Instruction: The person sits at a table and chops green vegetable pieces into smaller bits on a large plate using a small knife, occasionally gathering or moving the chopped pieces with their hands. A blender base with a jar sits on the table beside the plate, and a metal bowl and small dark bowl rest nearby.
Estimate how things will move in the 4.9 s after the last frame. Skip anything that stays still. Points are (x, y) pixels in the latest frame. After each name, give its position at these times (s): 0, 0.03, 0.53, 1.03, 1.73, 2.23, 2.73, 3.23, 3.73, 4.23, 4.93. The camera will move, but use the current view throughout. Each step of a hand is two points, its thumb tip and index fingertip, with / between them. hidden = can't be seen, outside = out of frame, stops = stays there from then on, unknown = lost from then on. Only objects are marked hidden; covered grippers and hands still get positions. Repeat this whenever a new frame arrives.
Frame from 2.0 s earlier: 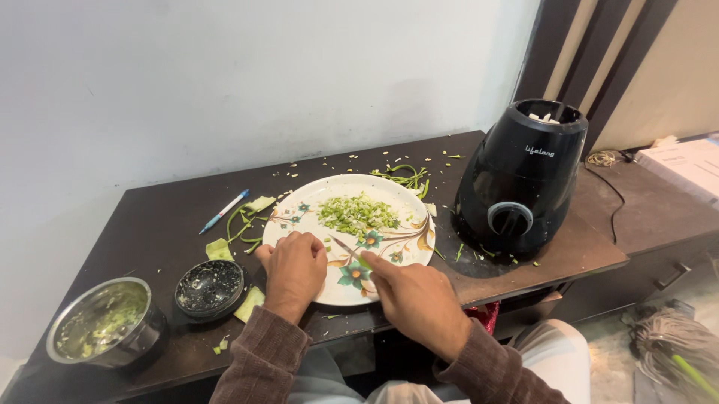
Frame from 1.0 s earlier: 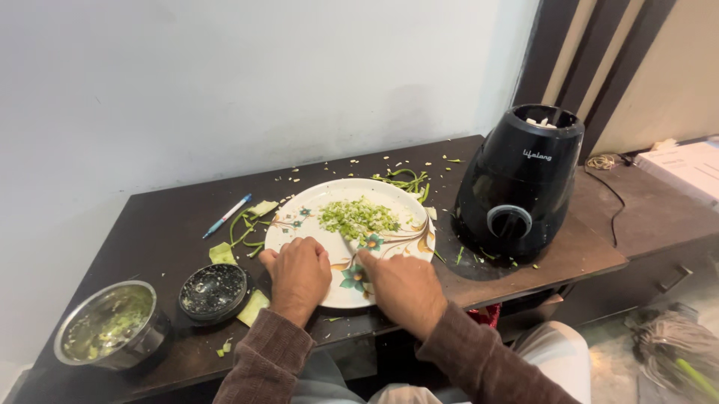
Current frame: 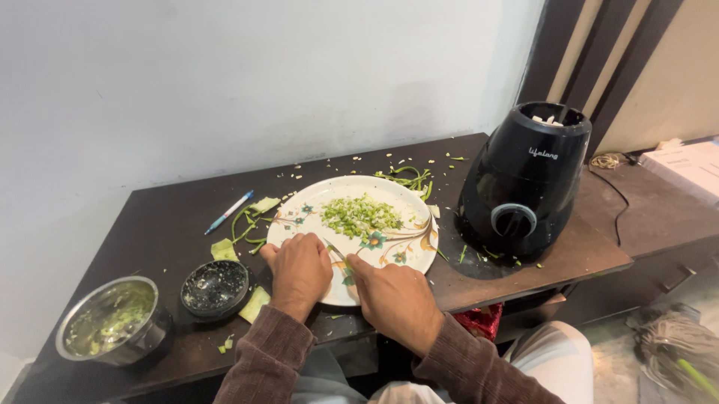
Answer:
small knife with green handle: (342, 257) (341, 255) (341, 261) (358, 246) (339, 264) (348, 252) (342, 267) (349, 252) (339, 261) stops
right hand: (357, 280)/(350, 258) (356, 280)/(349, 257) (364, 286)/(351, 263) (375, 267)/(369, 248) (369, 288)/(351, 265) (365, 278)/(358, 256) (372, 293)/(354, 267) (373, 276)/(363, 254) (357, 283)/(351, 262) (362, 286)/(352, 265) (363, 285)/(355, 262)

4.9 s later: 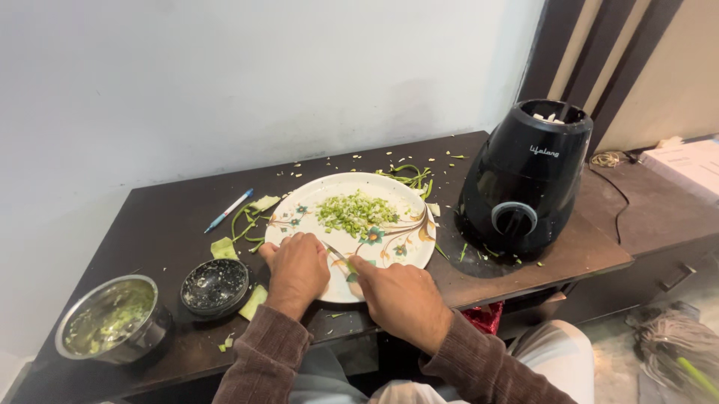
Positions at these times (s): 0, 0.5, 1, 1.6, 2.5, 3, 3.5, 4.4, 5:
small knife with green handle: (343, 258) (344, 260) (341, 257) (343, 266) (383, 233) (392, 212) (358, 212) (366, 208) (372, 218)
left hand: (324, 251)/(320, 253) (322, 251)/(319, 252) (318, 251)/(320, 257) (320, 251)/(317, 254) (255, 212)/(250, 222) (357, 229)/(334, 209) (353, 218)/(343, 206) (348, 219)/(338, 210) (335, 215)/(341, 205)
right hand: (363, 280)/(354, 258) (375, 281)/(357, 257) (362, 284)/(354, 260) (376, 292)/(361, 266) (398, 254)/(388, 230) (407, 228)/(406, 220) (375, 228)/(368, 215) (377, 229)/(372, 210) (388, 230)/(378, 215)

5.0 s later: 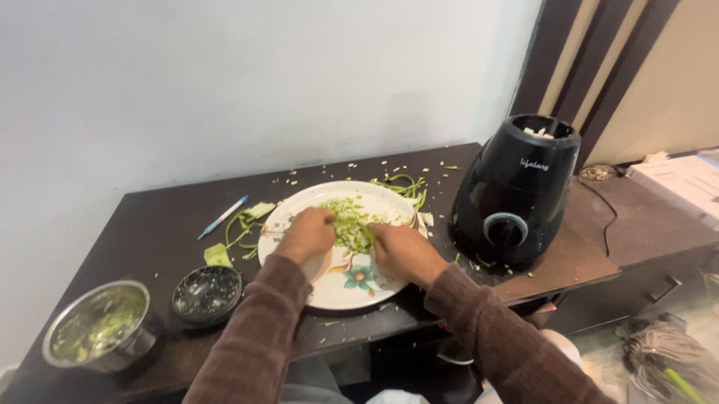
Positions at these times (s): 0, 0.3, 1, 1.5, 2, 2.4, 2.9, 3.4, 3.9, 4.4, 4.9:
small knife with green handle: (366, 229) (353, 219) (374, 220) (360, 233) (378, 228) (351, 230) (357, 230) (356, 221) (355, 226) (364, 221) (351, 227)
left hand: (330, 226)/(336, 216) (337, 230)/(329, 227) (332, 215)/(337, 204) (354, 234)/(344, 224) (355, 249)/(335, 227) (345, 237)/(336, 237) (345, 229)/(341, 231) (350, 231)/(341, 229) (346, 228)/(341, 226) (349, 238)/(339, 235) (344, 233)/(338, 232)
right hand: (382, 241)/(373, 226) (369, 240)/(363, 224) (383, 232)/(380, 218) (371, 248)/(364, 226) (388, 248)/(382, 228) (364, 259)/(355, 225) (371, 253)/(363, 232) (370, 239)/(363, 216) (369, 244)/(364, 227) (374, 248)/(369, 219) (361, 243)/(357, 223)

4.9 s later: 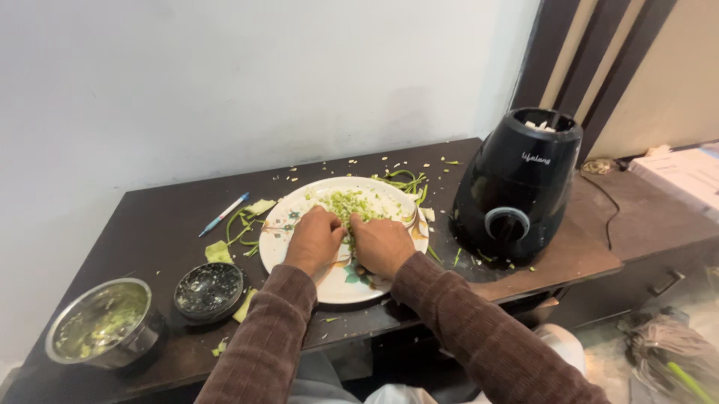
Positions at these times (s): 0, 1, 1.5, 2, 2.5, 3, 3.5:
small knife with green handle: (349, 222) (345, 227) (367, 220) (370, 224) (357, 221) stops
left hand: (343, 228)/(336, 227) (331, 225)/(324, 229) (352, 235)/(338, 222) (360, 237)/(341, 220) (350, 231)/(341, 225) (346, 227)/(341, 223) (342, 225)/(336, 225)
right hand: (360, 239)/(356, 218) (360, 255)/(354, 228) (376, 243)/(375, 225) (378, 239)/(372, 223) (367, 238)/(360, 215) (365, 229)/(363, 222) (362, 235)/(358, 223)

